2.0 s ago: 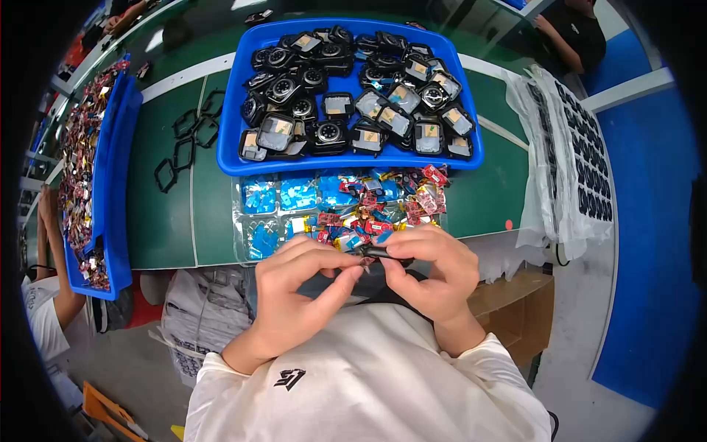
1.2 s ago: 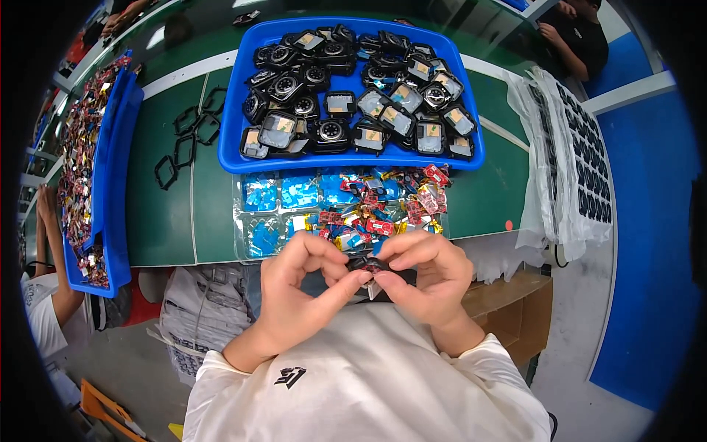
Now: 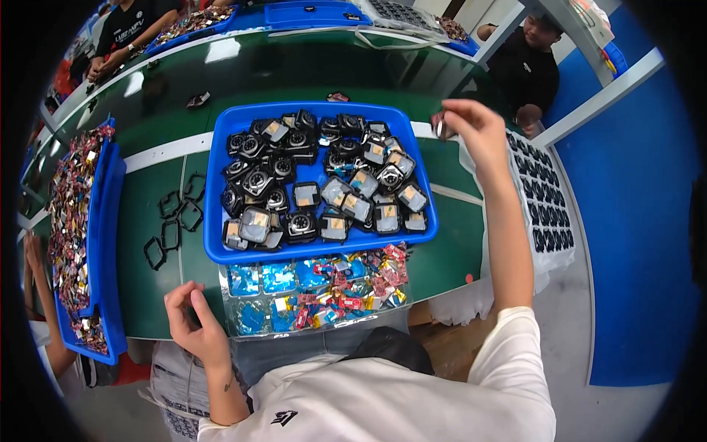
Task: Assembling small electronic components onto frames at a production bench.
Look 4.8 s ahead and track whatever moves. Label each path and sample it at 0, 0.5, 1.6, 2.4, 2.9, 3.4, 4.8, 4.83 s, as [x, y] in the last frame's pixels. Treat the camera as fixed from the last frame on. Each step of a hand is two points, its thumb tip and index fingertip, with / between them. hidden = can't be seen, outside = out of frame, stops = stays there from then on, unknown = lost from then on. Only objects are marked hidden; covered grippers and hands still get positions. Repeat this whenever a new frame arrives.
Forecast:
black watch case: [442, 126] [444, 108] [373, 139] stops
red circuit board with battery: [437, 120] hidden [373, 134] stops
black watch case: [356, 207] [356, 207] [356, 207] [356, 207] [356, 207] [356, 207] [338, 287] [335, 291]
red circuit board with battery: hidden hidden [373, 284] [313, 310] [331, 334] [327, 365] [299, 324] [299, 324]
left hand: [194, 290]/[188, 282] [196, 290]/[200, 302] [296, 313]/[288, 304] [317, 329]/[321, 315] [319, 330]/[316, 328] [338, 363]/[335, 361] [319, 312]/[316, 312] [320, 311]/[317, 311]
right hand: [446, 116]/[442, 106] [447, 106]/[451, 106] [389, 284]/[400, 285] [339, 344]/[341, 323] [346, 339]/[344, 328] [357, 370]/[355, 362] [345, 284]/[336, 255] [343, 290]/[333, 261]

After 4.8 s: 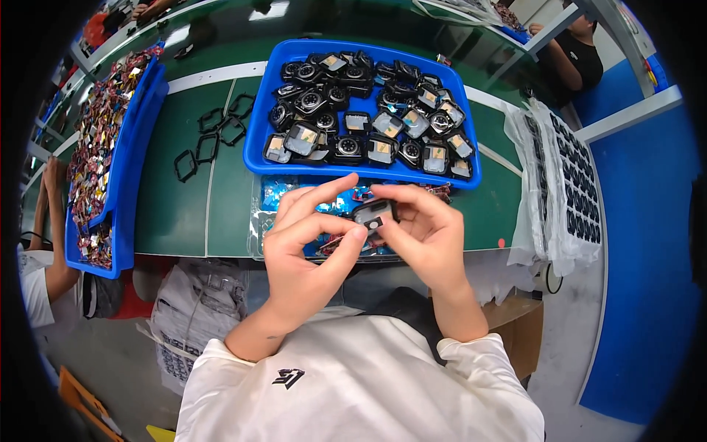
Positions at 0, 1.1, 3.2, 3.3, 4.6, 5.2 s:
black watch case: [374, 217] [376, 249] [437, 223] [438, 222] [398, 226] [393, 229]
red circuit board with battery: [331, 243] [367, 255] [431, 216] [431, 217] [395, 230] [391, 236]
left hand: [357, 233]/[354, 231] [366, 260]/[365, 244] [341, 307]/[346, 303] [344, 315]/[350, 309] [368, 234]/[363, 230] [372, 236]/[366, 223]
right hand: [383, 217]/[379, 184] [387, 247]/[385, 229] [440, 227]/[446, 209] [441, 225]/[447, 207] [399, 235]/[410, 213] [392, 242]/[399, 217]

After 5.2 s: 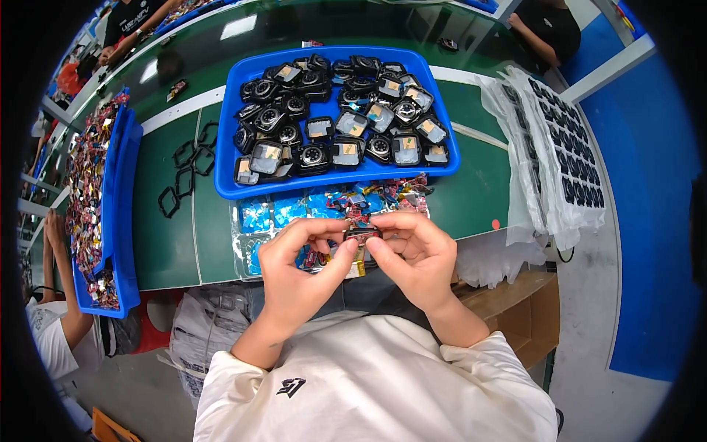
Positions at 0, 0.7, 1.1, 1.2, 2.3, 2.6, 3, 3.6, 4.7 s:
black watch case: [361, 235] [330, 301] [474, 33] [479, 38] [480, 56] stops
red circuit board with battery: [359, 243] [328, 291] [473, 32] [478, 37] [481, 55] stops
red circuit board with battery: hidden hidden hidden hidden hidden [357, 214] [379, 204] [360, 253] [335, 292]
left hand: [349, 243]/[340, 231] [343, 302]/[340, 237] [190, 253]/[182, 232] [197, 254]/[189, 231] [206, 229]/[203, 235] [297, 241]/[296, 236] [359, 236]/[353, 208] [344, 261]/[344, 249] [346, 294]/[343, 285]
right hand: [370, 245]/[373, 219] [373, 304]/[365, 302] [480, 37]/[475, 36] [482, 43]/[481, 40] [384, 160]/[388, 153] [372, 217]/[374, 206] [401, 181]/[401, 174] [372, 245]/[368, 202] [362, 301]/[370, 288]

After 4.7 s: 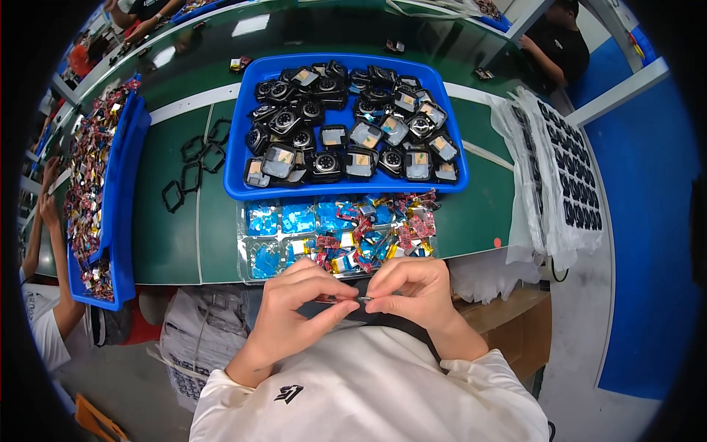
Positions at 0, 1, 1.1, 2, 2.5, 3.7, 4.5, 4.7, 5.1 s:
black watch case: [418, 166] [423, 163] [433, 162] [361, 258] [353, 258] [378, 267] [369, 289] [374, 348] [364, 351]
red circuit board with battery: [340, 299] [327, 292] [330, 283] [332, 270] [334, 273] [371, 280] [370, 288] [375, 342] [363, 346]
left hand: [351, 302]/[349, 293] [348, 290]/[342, 289] [347, 281]/[342, 280] [350, 265]/[350, 263] [348, 265]/[346, 262] [356, 286]/[353, 275] [352, 288]/[345, 275] [364, 334]/[362, 324] [356, 335]/[360, 319]
right hand: [367, 310]/[376, 297] [426, 165]/[430, 150] [425, 163]/[438, 155] [365, 270]/[360, 239] [360, 265]/[358, 242] [373, 268]/[386, 258] [372, 287]/[366, 272] [384, 339]/[373, 333] [376, 343]/[366, 343]

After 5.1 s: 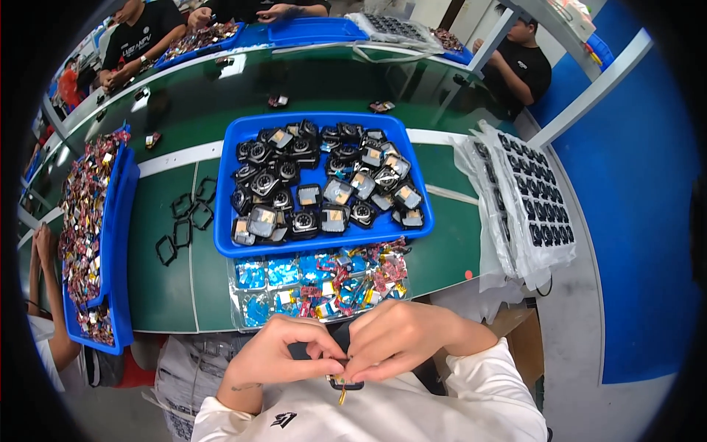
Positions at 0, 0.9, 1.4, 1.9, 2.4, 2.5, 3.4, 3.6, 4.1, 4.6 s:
black watch case: [347, 381] [450, 110] [445, 119] stops
red circuit board with battery: [344, 376] [448, 108] [448, 118] stops
red circuit board with battery: hidden hidden hidden [392, 247] [386, 244] [376, 245] [352, 223] [341, 257] [322, 304] [324, 297]
left hand: [341, 371]/[343, 356] [207, 281]/[212, 285] [200, 283]/[216, 293] [252, 299]/[250, 303] [261, 306]/[260, 308] [311, 335]/[309, 332] [378, 384]/[381, 377] [315, 306]/[317, 295] [316, 310]/[312, 306] [314, 304]/[305, 302]
right hand: [359, 375]/[350, 376] [454, 115]/[457, 117] [407, 222]/[415, 221] [402, 255]/[409, 249] [399, 250]/[403, 246] [390, 251]/[392, 246] [375, 226]/[373, 221] [353, 254]/[350, 234] [335, 300]/[333, 287] [343, 293]/[336, 280]

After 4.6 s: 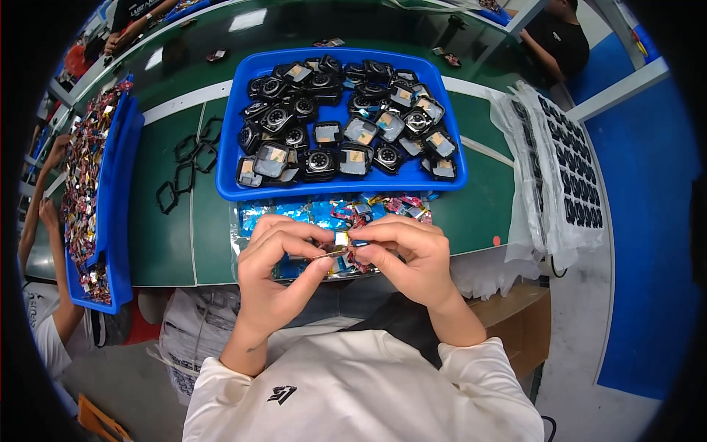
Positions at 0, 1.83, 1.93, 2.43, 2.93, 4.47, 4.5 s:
red circuit board with battery: [340, 251] [311, 210] [315, 213] [318, 245] [324, 280] [306, 252] [303, 251]
left hand: [329, 258]/[318, 255] [309, 220]/[295, 216] [314, 225]/[300, 219] [320, 252]/[303, 251] [347, 284]/[340, 278] [321, 258]/[318, 257] [316, 255]/[314, 254]
right hand: [363, 248]/[356, 232] [342, 221]/[344, 213] [341, 220]/[345, 213] [351, 225]/[349, 201] [369, 279]/[373, 279] [374, 215]/[382, 208] [376, 211]/[384, 203]

